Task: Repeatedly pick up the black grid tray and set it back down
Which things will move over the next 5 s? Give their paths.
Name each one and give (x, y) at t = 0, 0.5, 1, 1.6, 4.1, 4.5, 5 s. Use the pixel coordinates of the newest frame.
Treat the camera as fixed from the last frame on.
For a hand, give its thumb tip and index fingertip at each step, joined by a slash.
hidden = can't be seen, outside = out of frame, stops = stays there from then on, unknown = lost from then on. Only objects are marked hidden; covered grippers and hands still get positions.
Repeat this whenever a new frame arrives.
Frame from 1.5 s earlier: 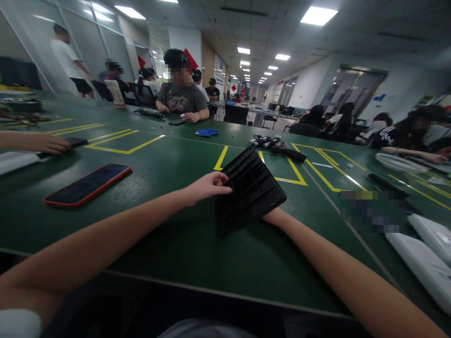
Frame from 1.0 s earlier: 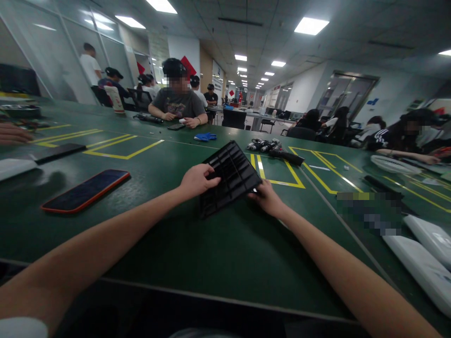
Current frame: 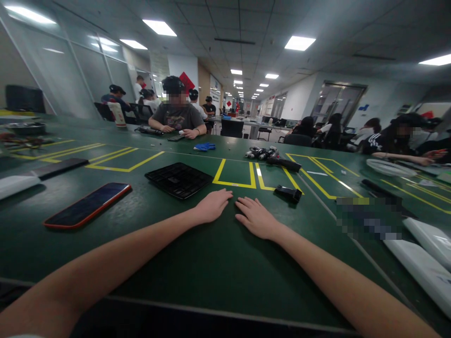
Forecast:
black grid tray: (179, 179) (179, 179) (179, 179) hidden (245, 210) stops
left hand: (227, 200)/(233, 196) (251, 260)/(257, 247) (230, 202)/(226, 199) unknown
right hand: (236, 216)/(233, 204) (260, 220)/(253, 213) (284, 194)/(289, 185) (283, 194)/(288, 188) (243, 220)/(237, 209) (245, 222)/(238, 214) (245, 220)/(237, 213)

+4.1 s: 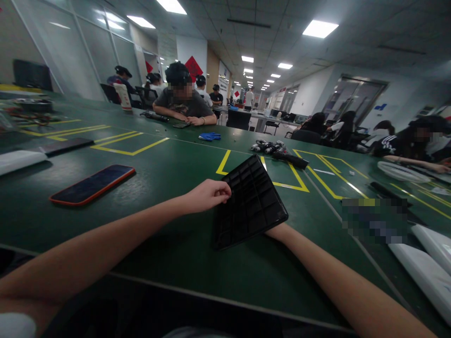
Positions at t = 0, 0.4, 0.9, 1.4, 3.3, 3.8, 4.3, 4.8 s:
black grid tray: (249, 202) (250, 203) (249, 203) (249, 203) (238, 194) (179, 172) (175, 172) (175, 172)
left hand: (228, 198)/(229, 199) (228, 200)/(233, 200) (233, 194)/(228, 200) (230, 200)/(230, 199) (226, 193)/(220, 181) (178, 169)/(164, 169) (218, 193)/(229, 188) (221, 192)/(217, 188)

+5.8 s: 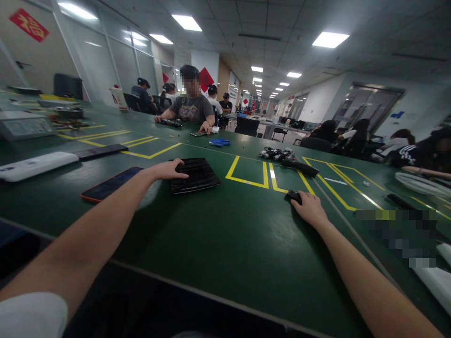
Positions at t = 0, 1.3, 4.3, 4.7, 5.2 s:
black grid tray: (193, 176) (263, 209) (258, 205) (197, 171) (197, 172)
small black plastic stand piece: (295, 197) hidden hidden (303, 198) (308, 202)
left hand: (189, 177)/(183, 169) (247, 212)/(243, 203) (241, 205)/(236, 193) (199, 173)/(186, 173) (232, 193)/(243, 187)

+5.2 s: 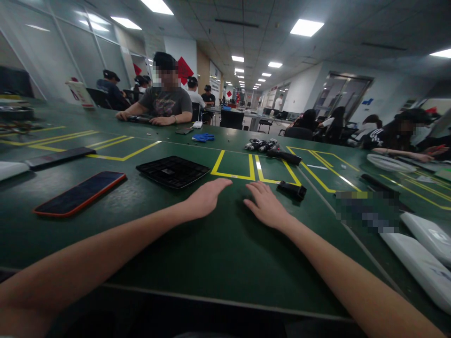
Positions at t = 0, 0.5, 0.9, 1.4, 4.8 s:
black grid tray: (173, 172) (173, 172) (173, 172) (176, 172) (243, 205)
left hand: (216, 190)/(227, 183) (229, 205)/(229, 197) (213, 186)/(215, 188) (179, 174)/(166, 176) (226, 197)/(218, 205)
right hand: (247, 201)/(247, 187) (280, 186)/(284, 177) (284, 189)/(288, 184) (284, 189)/(288, 184) unknown

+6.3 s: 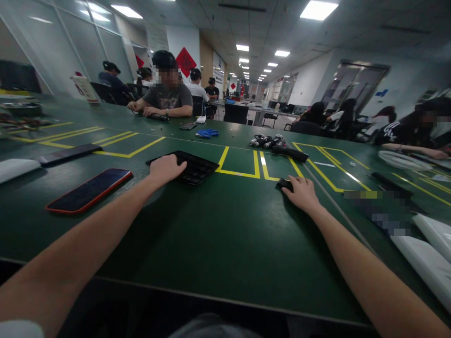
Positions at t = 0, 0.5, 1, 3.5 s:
black grid tray: (187, 167) (185, 169) (185, 169) (255, 203)
left hand: (186, 163)/(177, 164) (230, 202)/(237, 197) (227, 199)/(220, 195) (226, 191)/(223, 192)
right hand: (284, 186)/(287, 177) (250, 204)/(246, 193) (282, 188)/(283, 181) unknown

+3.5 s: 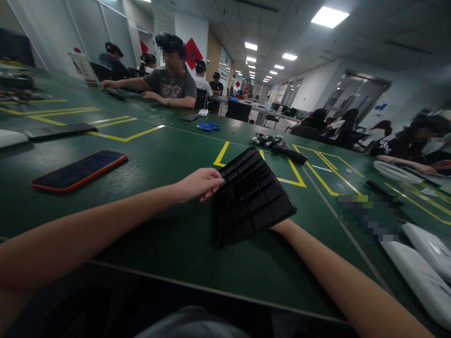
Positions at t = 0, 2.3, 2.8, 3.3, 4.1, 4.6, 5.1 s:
black grid tray: (252, 198) (252, 198) (239, 180) (179, 155) stops
left hand: (224, 183)/(220, 183) (224, 184)/(222, 182) (222, 185)/(217, 174) (181, 150)/(173, 154) (237, 222)/(242, 223) (216, 181)/(214, 183) (184, 154)/(169, 155)

